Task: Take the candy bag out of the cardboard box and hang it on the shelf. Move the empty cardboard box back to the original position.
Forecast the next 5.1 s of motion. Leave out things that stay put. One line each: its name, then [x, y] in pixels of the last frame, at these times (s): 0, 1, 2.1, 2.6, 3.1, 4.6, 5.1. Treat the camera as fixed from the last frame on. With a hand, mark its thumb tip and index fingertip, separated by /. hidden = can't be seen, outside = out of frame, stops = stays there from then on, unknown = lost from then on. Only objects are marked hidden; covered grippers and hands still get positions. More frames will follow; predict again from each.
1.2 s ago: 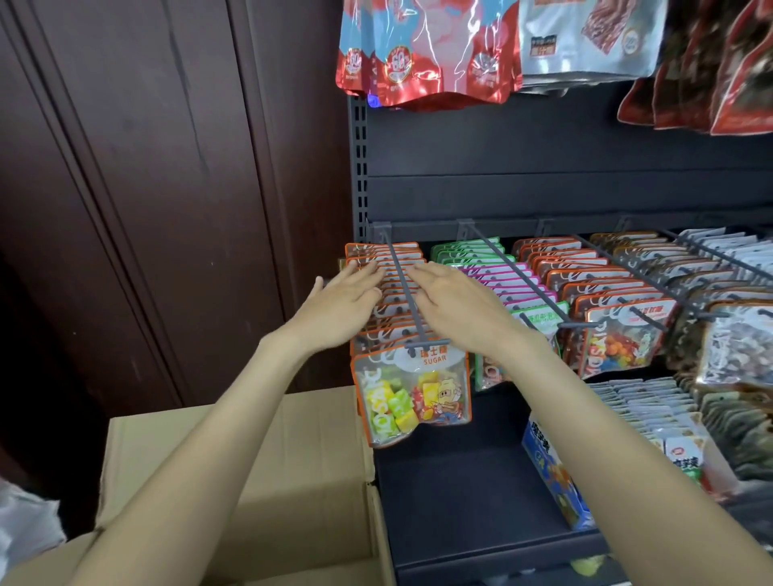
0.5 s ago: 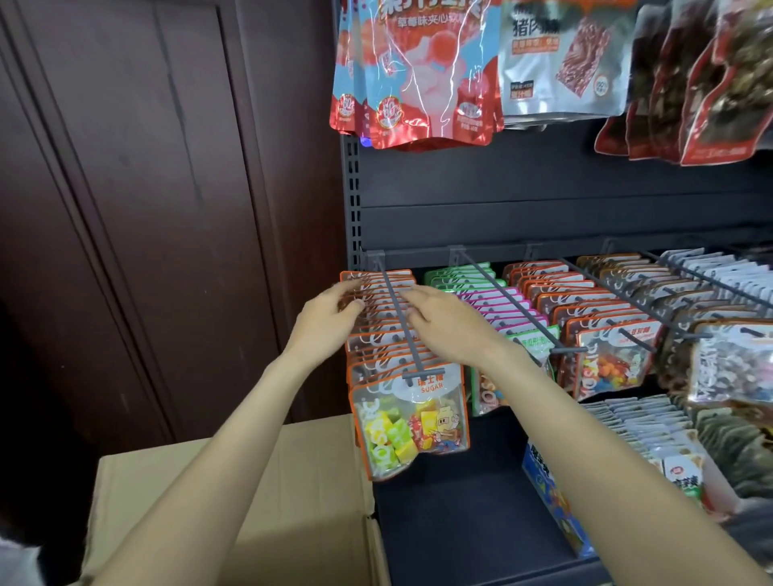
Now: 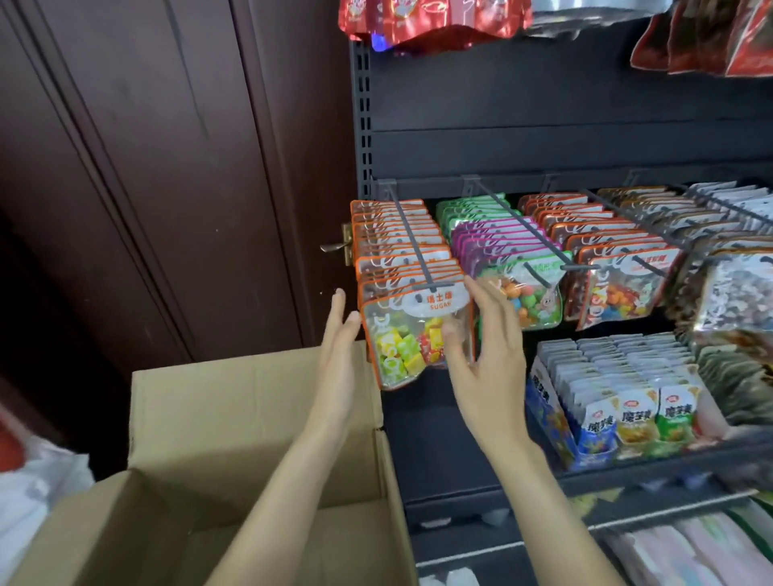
open cardboard box: [230, 495] [230, 495] [230, 495] [230, 495] [223, 550] outside outside
left hand: [353, 312]/[340, 282] [395, 319]/[360, 272] [357, 359]/[342, 331] outside outside outside outside
right hand: [451, 319]/[468, 277] [405, 355]/[464, 298] [448, 411]/[470, 366] outside/[424, 548] outside outside outside

